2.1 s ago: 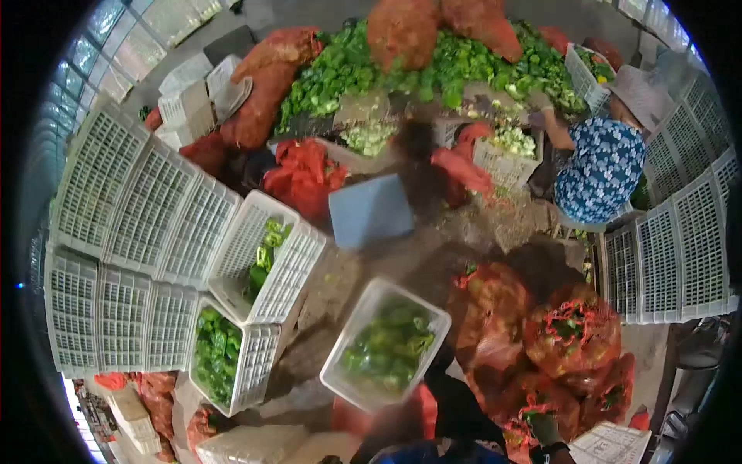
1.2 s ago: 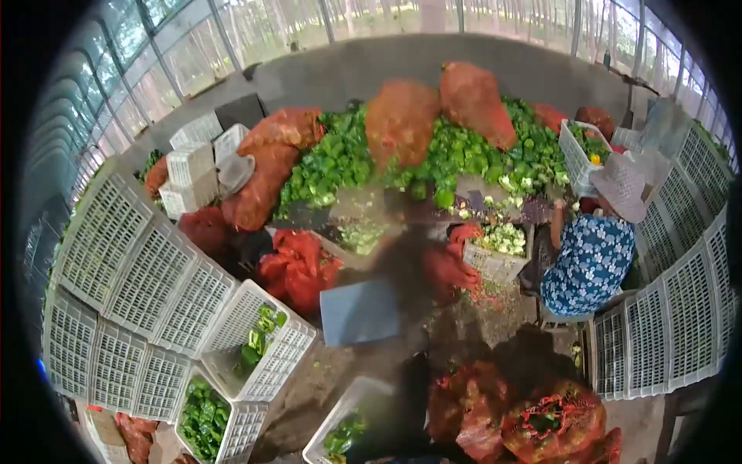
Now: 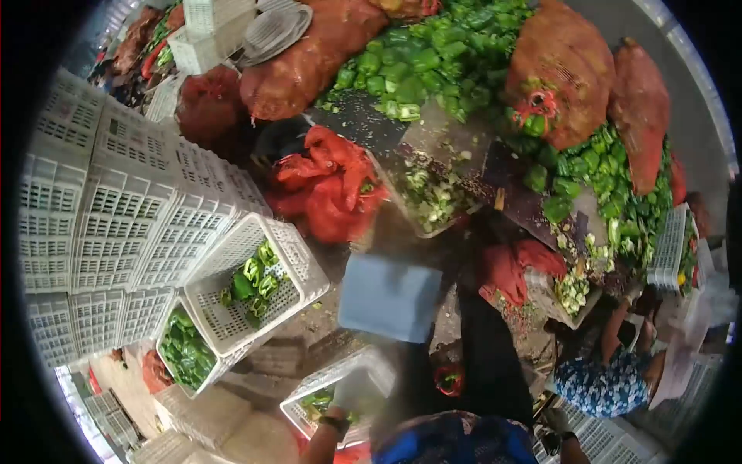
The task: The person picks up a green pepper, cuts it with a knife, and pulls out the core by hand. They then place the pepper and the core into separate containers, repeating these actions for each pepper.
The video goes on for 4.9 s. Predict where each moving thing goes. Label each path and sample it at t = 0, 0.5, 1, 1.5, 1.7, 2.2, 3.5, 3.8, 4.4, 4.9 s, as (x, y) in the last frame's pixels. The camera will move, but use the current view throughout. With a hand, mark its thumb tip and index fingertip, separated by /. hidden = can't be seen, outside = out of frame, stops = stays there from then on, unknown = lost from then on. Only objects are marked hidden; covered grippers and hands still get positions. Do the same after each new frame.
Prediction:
cleaver with wooden handle: (500, 176) (500, 176) (500, 176) (500, 176) (500, 176) (500, 176) (500, 176) (500, 176) (495, 167) (446, 171)
green bell pepper: hidden hidden hidden hidden hidden hidden (305, 144) (359, 113) (437, 132) (419, 121)
left hand: (368, 379)/(366, 372) (388, 350)/(383, 347) (454, 245)/(441, 213) (412, 251)/(404, 244) (382, 279)/(381, 275) (362, 197)/(362, 197) (289, 157)/(304, 147) (343, 137)/(348, 114) (429, 140)/(421, 124) (417, 126)/(408, 112)
right hand: (542, 413)/(542, 417) (567, 320)/(564, 324) (564, 248)/(556, 251) (545, 250)/(540, 256) (545, 262)/(534, 271) (442, 229)/(437, 235) (445, 214)/(446, 210) (498, 192)/(513, 183) (494, 187)/(504, 178) (460, 190)/(459, 176)

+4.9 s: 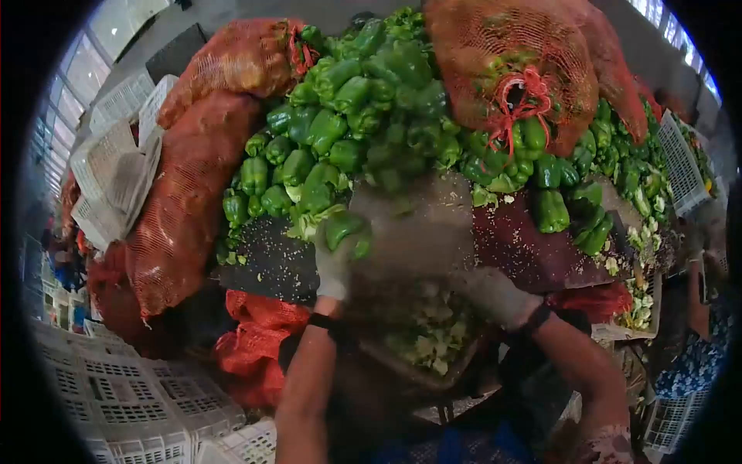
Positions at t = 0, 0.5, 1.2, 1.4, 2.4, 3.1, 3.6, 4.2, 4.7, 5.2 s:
cleaver with wooden handle: (431, 282) (497, 229) (440, 232) (438, 234) (493, 211) (425, 210) (429, 230) (450, 223) (424, 237) (433, 231)
green bell pepper: (347, 233) (446, 239) (430, 241) (432, 240) (442, 236) (424, 236) (481, 228) stops
left hand: (351, 237)/(330, 220) (453, 261)/(427, 217) (421, 253)/(403, 234) (420, 250)/(408, 234) (435, 250)/(415, 224) (411, 244)/(397, 228) (394, 231)/(373, 218) (427, 262)/(422, 231) (359, 222)/(347, 205) (331, 192)/(300, 178)
right hand: (465, 300)/(453, 279) (508, 283)/(515, 260) (453, 281)/(454, 244) (457, 275)/(458, 244) (504, 256)/(516, 217) (446, 254)/(443, 210) (446, 266)/(447, 233) (464, 263)/(469, 224) (439, 277)/(441, 233) (454, 270)/(453, 230)

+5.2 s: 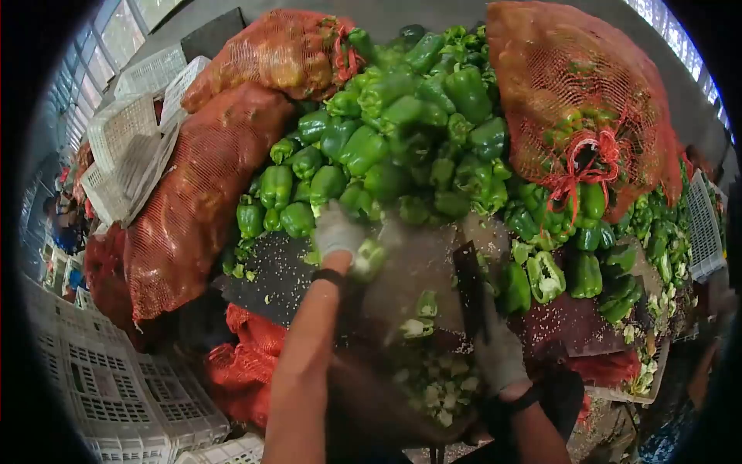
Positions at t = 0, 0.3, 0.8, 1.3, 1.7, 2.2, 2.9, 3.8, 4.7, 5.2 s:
cleaver with wooden handle: (470, 288) (472, 290) (484, 291) (466, 287) (474, 291) (474, 282) (474, 290) (395, 300) (531, 349) (533, 347)
green bell pepper: (357, 201) (380, 207) (444, 284) stops
green bell pepper: hidden hidden (389, 183) (389, 183) (389, 183) (389, 183) (394, 268) (376, 307) (393, 333) (385, 419)
left hand: (361, 222)/(328, 200) (367, 224)/(357, 210) (438, 319)/(423, 277) (436, 319)/(417, 283) (441, 306)/(428, 274) (393, 196)/(399, 165) (385, 302)/(399, 268) (367, 321)/(356, 303) (375, 337)/(365, 299) (379, 415)/(348, 390)
right hand: (484, 334)/(492, 292) (486, 334)/(494, 295) (487, 335)/(505, 297) (468, 343)/(485, 302) (478, 341)/(498, 295) (468, 345)/(501, 294) (477, 339)/(498, 295) (419, 324)/(398, 287) (530, 353)/(550, 336) (436, 440)/(434, 397)

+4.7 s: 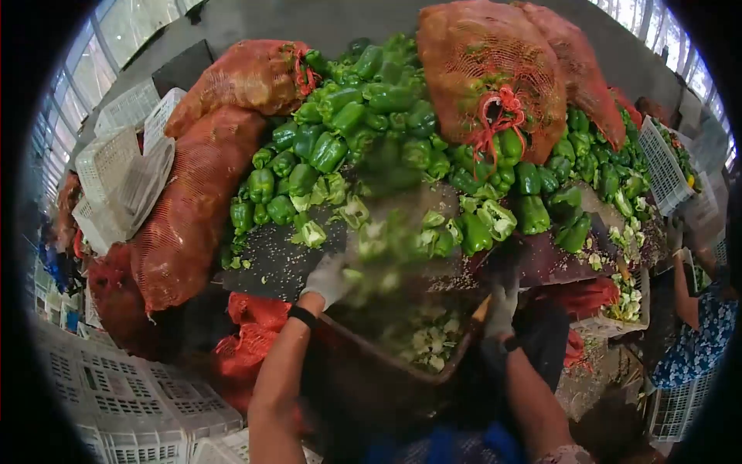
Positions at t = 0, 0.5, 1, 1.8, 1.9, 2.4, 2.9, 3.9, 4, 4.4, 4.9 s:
green bell pepper: (371, 282) (368, 323) (386, 346) (384, 336) (364, 338) (378, 321) (368, 323) (360, 356) (366, 360) (368, 364) (390, 348)
left hand: (356, 286)/(344, 258) (364, 326)/(337, 310) (376, 335)/(400, 321) (369, 327)/(381, 313) (354, 329)/(368, 316) (372, 324)/(383, 308) (382, 327)/(369, 303) (341, 337)/(366, 326) (353, 342)/(372, 329) (353, 345)/(361, 325) (390, 338)/(391, 329)
right hand: (496, 284)/(511, 269) (409, 324)/(402, 294) (407, 357)/(399, 329) (395, 347)/(409, 328) (411, 342)/(427, 323) (392, 335)/(391, 332) (419, 330)/(419, 315) (383, 367)/(371, 355) (384, 375)/(373, 355) (370, 380)/(364, 356) (390, 348)/(389, 332)

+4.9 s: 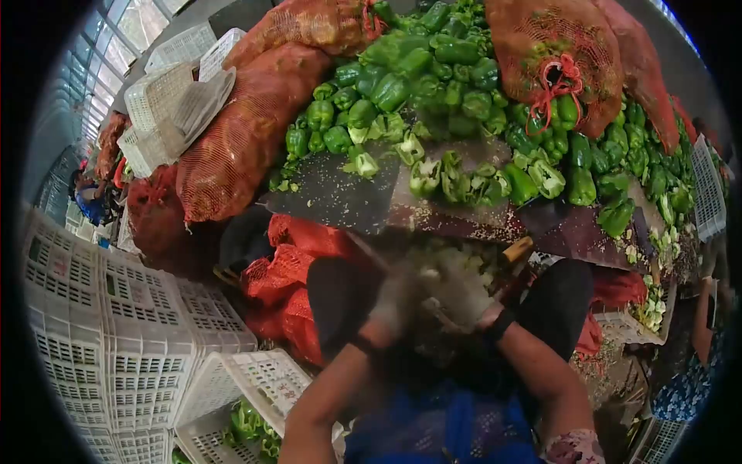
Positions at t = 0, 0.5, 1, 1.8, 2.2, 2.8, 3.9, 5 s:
green bell pepper: (424, 278) (420, 274) (357, 282) hidden hidden hidden hidden hidden
green pepper piece: (487, 187) (487, 187) (487, 187) (494, 210) (424, 275) (425, 292) (423, 271) hidden
left hand: (427, 268)/(429, 260) (429, 271)/(430, 263) (373, 285)/(368, 276) (409, 280)/(408, 260) (424, 253)/(438, 247) (430, 282)/(435, 271) (433, 277)/(429, 258) (243, 297)/(233, 277)
right hand: (425, 278)/(427, 262) (443, 254)/(440, 255) (447, 245)/(454, 226) (492, 224)/(498, 206) (432, 292)/(426, 270) (423, 298)/(417, 282) (424, 275)/(433, 259) (467, 201)/(464, 169)

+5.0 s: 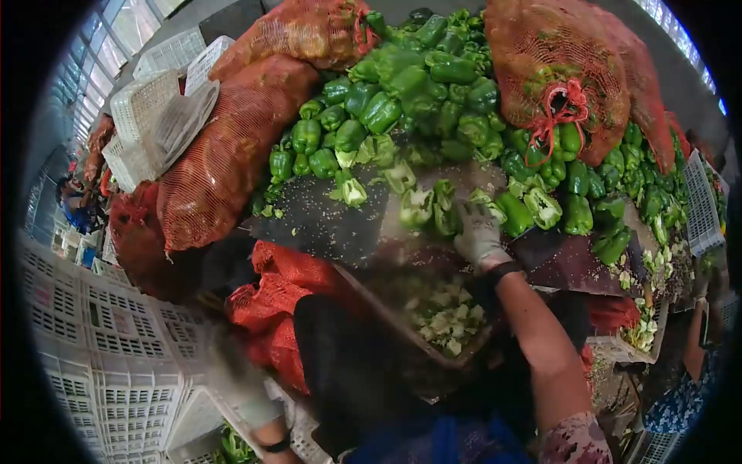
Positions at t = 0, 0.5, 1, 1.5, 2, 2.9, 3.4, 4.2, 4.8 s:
green bell pepper: (445, 208) (445, 208) (445, 208) (445, 208) (445, 208) (445, 208) (443, 212) (445, 281) (413, 302)
green pepper piece: (478, 209) (475, 225) (438, 261) (426, 304) (422, 312) hidden hidden hidden hidden
left hand: (228, 345)/(216, 326) (349, 346)/(337, 321) (425, 272)/(428, 264) (421, 279)/(439, 282) (420, 287)/(433, 294) (409, 309)/(423, 283) (179, 384)/(151, 377) (424, 292)/(427, 269) (396, 303)/(421, 288)
right hand: (460, 235)/(459, 201) (471, 244)/(478, 213) (440, 279)/(446, 252) (430, 316)/(425, 296) (421, 326)/(424, 314) (456, 252)/(458, 228) (458, 237)/(457, 218) (462, 284)/(450, 272) (422, 322)/(419, 292)

